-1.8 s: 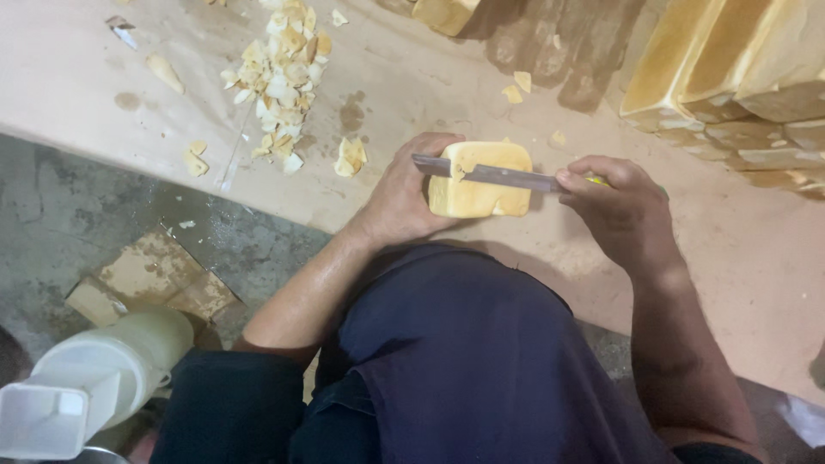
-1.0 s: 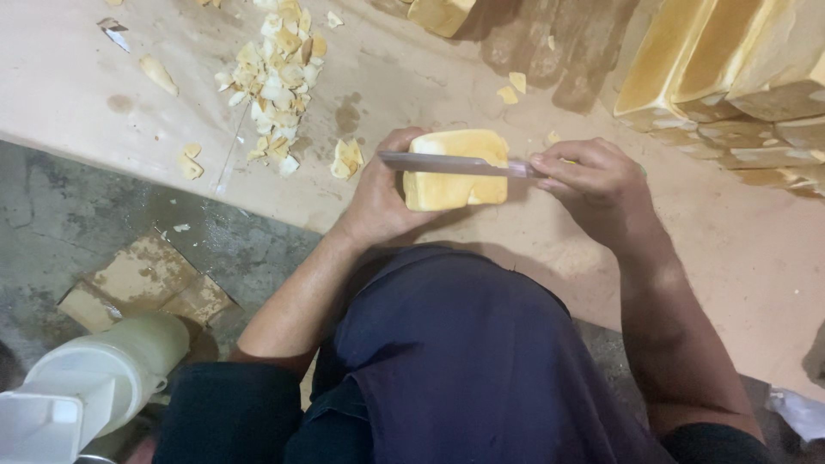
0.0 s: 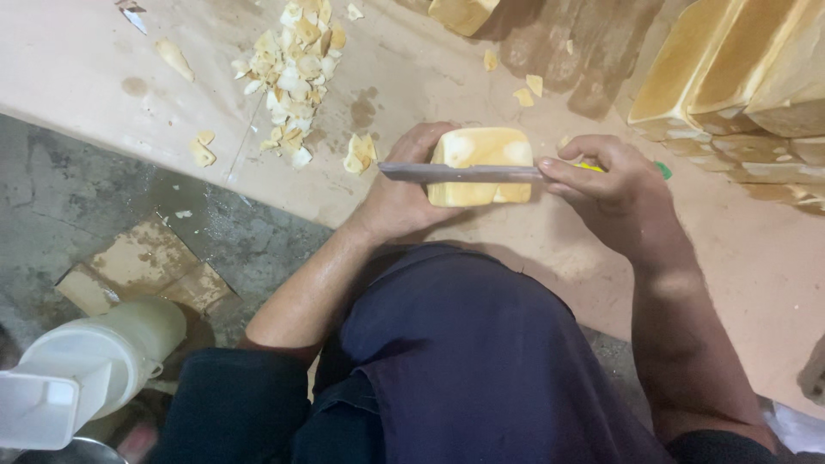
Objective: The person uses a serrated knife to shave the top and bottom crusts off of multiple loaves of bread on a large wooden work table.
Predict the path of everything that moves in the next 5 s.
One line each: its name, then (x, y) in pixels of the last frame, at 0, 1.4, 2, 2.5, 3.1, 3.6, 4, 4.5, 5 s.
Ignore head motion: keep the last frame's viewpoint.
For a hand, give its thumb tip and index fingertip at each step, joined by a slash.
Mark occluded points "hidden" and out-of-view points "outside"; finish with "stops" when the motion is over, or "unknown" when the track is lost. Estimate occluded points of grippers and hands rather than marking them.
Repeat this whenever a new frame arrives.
serrated knife with yellow-green handle: (503, 174) (580, 141) (551, 112) (629, 116) (603, 237) (796, 366) outside (763, 325) (616, 267)
golden bread loaf: (481, 166) (461, 151) (442, 93) (473, 132) (557, 193) (764, 334) (814, 276) (787, 271) (787, 271)
left hand: (475, 202)/(458, 134) (458, 194)/(427, 112) (373, 1)/outside (480, 108)/(520, 100) (544, 144)/(561, 147) (656, 316)/(650, 300) (583, 281)/(586, 267) (516, 40)/outside outside
right hand: (545, 186)/(538, 162) (598, 167)/(596, 162) (544, 162)/(522, 146) (570, 191)/(563, 163) (568, 248)/(610, 209) (729, 367)/(769, 367) (785, 304)/outside (712, 312)/(714, 306) (591, 292)/(597, 280)

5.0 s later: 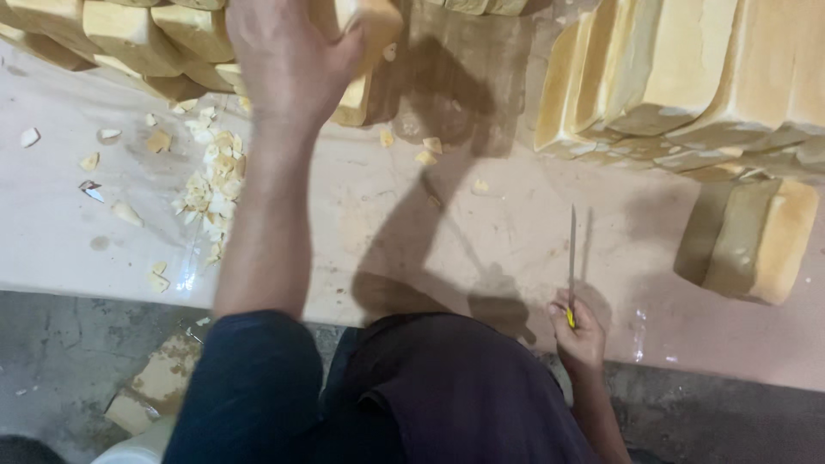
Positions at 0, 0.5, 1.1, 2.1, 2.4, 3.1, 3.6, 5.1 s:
serrated knife with yellow-green handle: (572, 277) (463, 225) (370, 262) (412, 231) (428, 232) (384, 241) (415, 194) (413, 176)
golden bread loaf with dark spots: (329, 19) (364, 240) (373, 238) (375, 248) (347, 243) (338, 241) (342, 242) (314, 222)
left hand: (353, 15)/outside (367, 281)/(362, 204) (369, 279)/(343, 208) (366, 282)/(345, 222) (346, 283)/(315, 214) (335, 281)/(304, 217) (337, 280)/(308, 216) (295, 216)/(259, 178)
right hand: (553, 308)/(559, 294) (469, 267)/(473, 235) (415, 277)/(399, 256) (451, 248)/(441, 228) (455, 247)/(449, 236) (418, 256)/(401, 236) (451, 222)/(444, 201) (446, 219)/(444, 198)

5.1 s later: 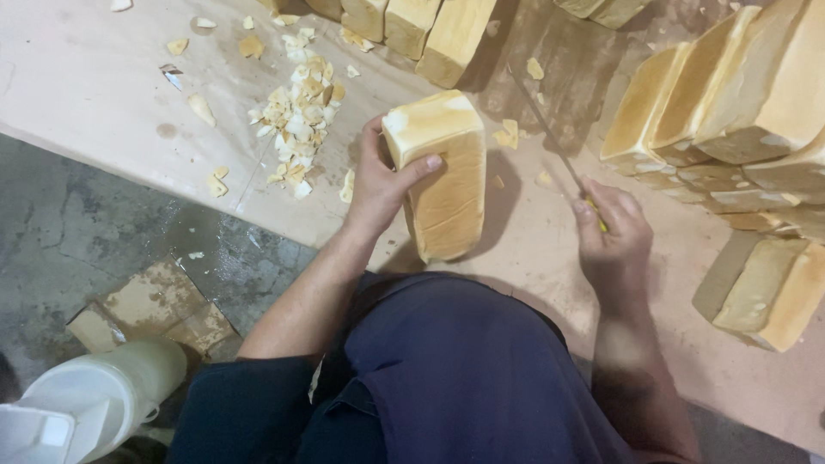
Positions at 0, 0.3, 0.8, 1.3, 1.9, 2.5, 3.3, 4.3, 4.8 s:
serrated knife with yellow-green handle: (561, 155) (524, 162) (533, 223) (502, 249) (491, 245) (488, 246) (495, 262) (480, 278) (478, 274)
golden bread loaf with dark spots: (438, 174) (440, 195) (441, 202) (481, 192) (486, 198) (486, 198) (497, 211) (500, 217) (494, 213)
left hand: (435, 161)/(396, 115) (421, 140)/(410, 129) (418, 165)/(401, 143) (422, 197)/(412, 182) (429, 199)/(430, 183) (430, 197)/(431, 180) (441, 219)/(443, 185) (448, 241)/(459, 184) (443, 237)/(452, 180)
right hand: (582, 202)/(587, 182) (534, 206)/(530, 193) (541, 251)/(535, 249) (523, 282)/(524, 260) (512, 277)/(513, 257) (507, 280)/(507, 259) (515, 299)/(517, 278) (494, 319)/(496, 299) (490, 315)/(493, 293)

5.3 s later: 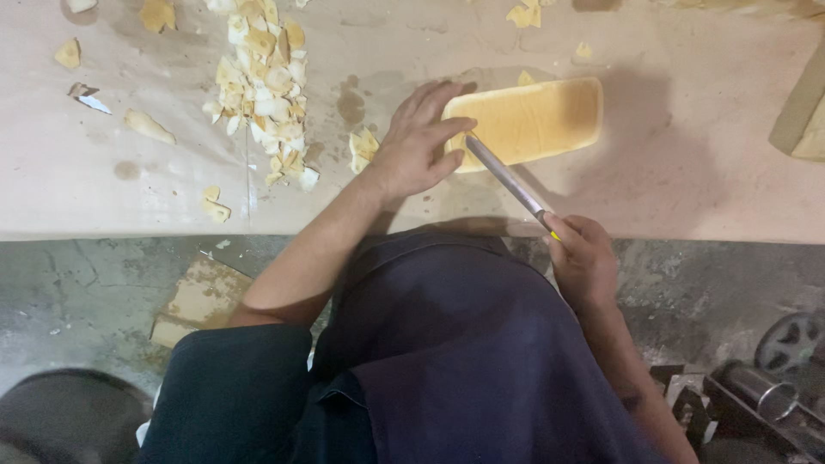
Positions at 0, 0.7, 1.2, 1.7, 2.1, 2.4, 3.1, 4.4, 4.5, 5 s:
serrated knife with yellow-green handle: (522, 196) (611, 179) (644, 162) (645, 143) (602, 153) (635, 148) (538, 159) (532, 74) (577, 62) (722, 200)
golden bread loaf with dark spots: (522, 122) (514, 124) (514, 120) (527, 125) (552, 177) (567, 160) (538, 147) (441, 161) (443, 170) (654, 158)
left hand: (459, 160)/(471, 123) (372, 116)/(369, 107) (582, 161)/(622, 78) (529, 189)/(513, 87) (551, 240)/(528, 99) (566, 218)/(607, 86) (536, 205)/(513, 105) (449, 218)/(397, 131) (448, 231)/(393, 142) (678, 154)/(660, 94)
right hand: (547, 241)/(547, 216) (614, 231)/(618, 213) (637, 210)/(641, 195) (644, 201)/(650, 183) (635, 203)/(643, 172) (663, 199)/(679, 169) (599, 188)/(602, 160) (586, 101)/(576, 76) (588, 116)/(586, 78) (668, 205)/(725, 150)

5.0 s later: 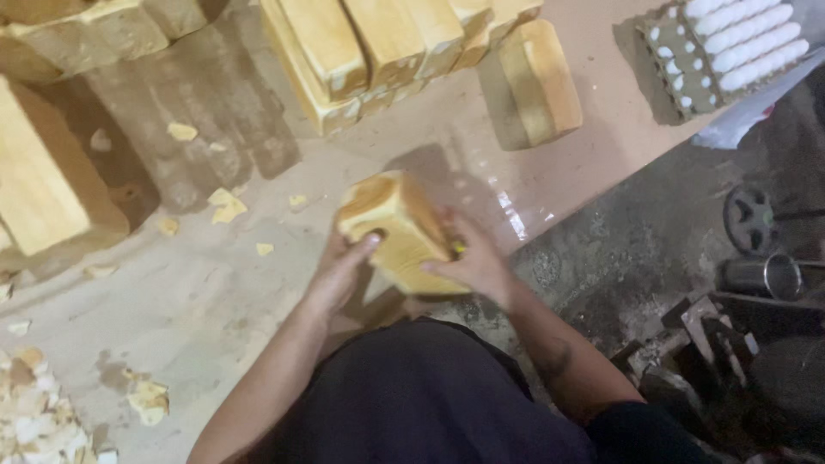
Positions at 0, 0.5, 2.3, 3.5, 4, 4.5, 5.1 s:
serrated knife with yellow-green handle: (454, 241) hidden hidden (276, 306) (256, 316) (278, 266) (257, 297)
golden bread loaf with dark spots: (402, 235) (589, 64) hidden hidden hidden hidden hidden
golden bread loaf: (45, 174) (45, 174) (45, 174) (214, 312) (216, 333) (190, 353) (188, 371)
left hand: (383, 244)/(366, 200) (414, 261)/(405, 235) (136, 163)/(16, 203) (258, 333)/(126, 309) (258, 346)/(167, 314) (234, 374)/(133, 347) (232, 392)/(132, 363)
right hand: (421, 268)/(433, 208) (578, 80)/(608, 58) unknown

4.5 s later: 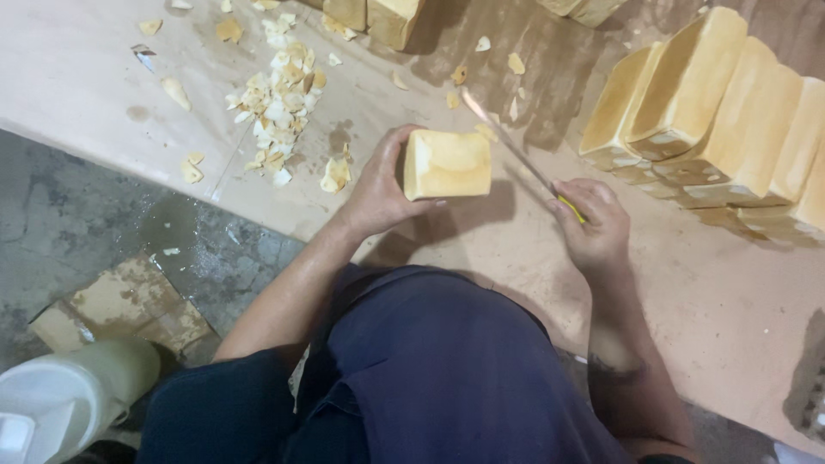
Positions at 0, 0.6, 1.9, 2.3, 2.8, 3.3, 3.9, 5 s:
serrated knife with yellow-green handle: (532, 170) (498, 176) (539, 184) (490, 208) (465, 193) (452, 197) (547, 164) hidden
golden bread loaf: (447, 165) (429, 175) (475, 202) (464, 179) (455, 186) (432, 181) (422, 167) (488, 188)
left hand: (444, 205)/(422, 130) (429, 215)/(405, 140) (439, 231)/(440, 146) (451, 222)/(441, 138) (442, 226)/(432, 152) (421, 225)/(400, 144) (408, 211)/(387, 133) (452, 123)/(483, 123)
right hand: (549, 201)/(552, 182) (520, 200)/(521, 182) (524, 204)/(515, 219) (522, 231)/(529, 210) (508, 220)/(508, 202) (496, 222)/(496, 203) (559, 202)/(564, 187) (498, 248)/(528, 194)

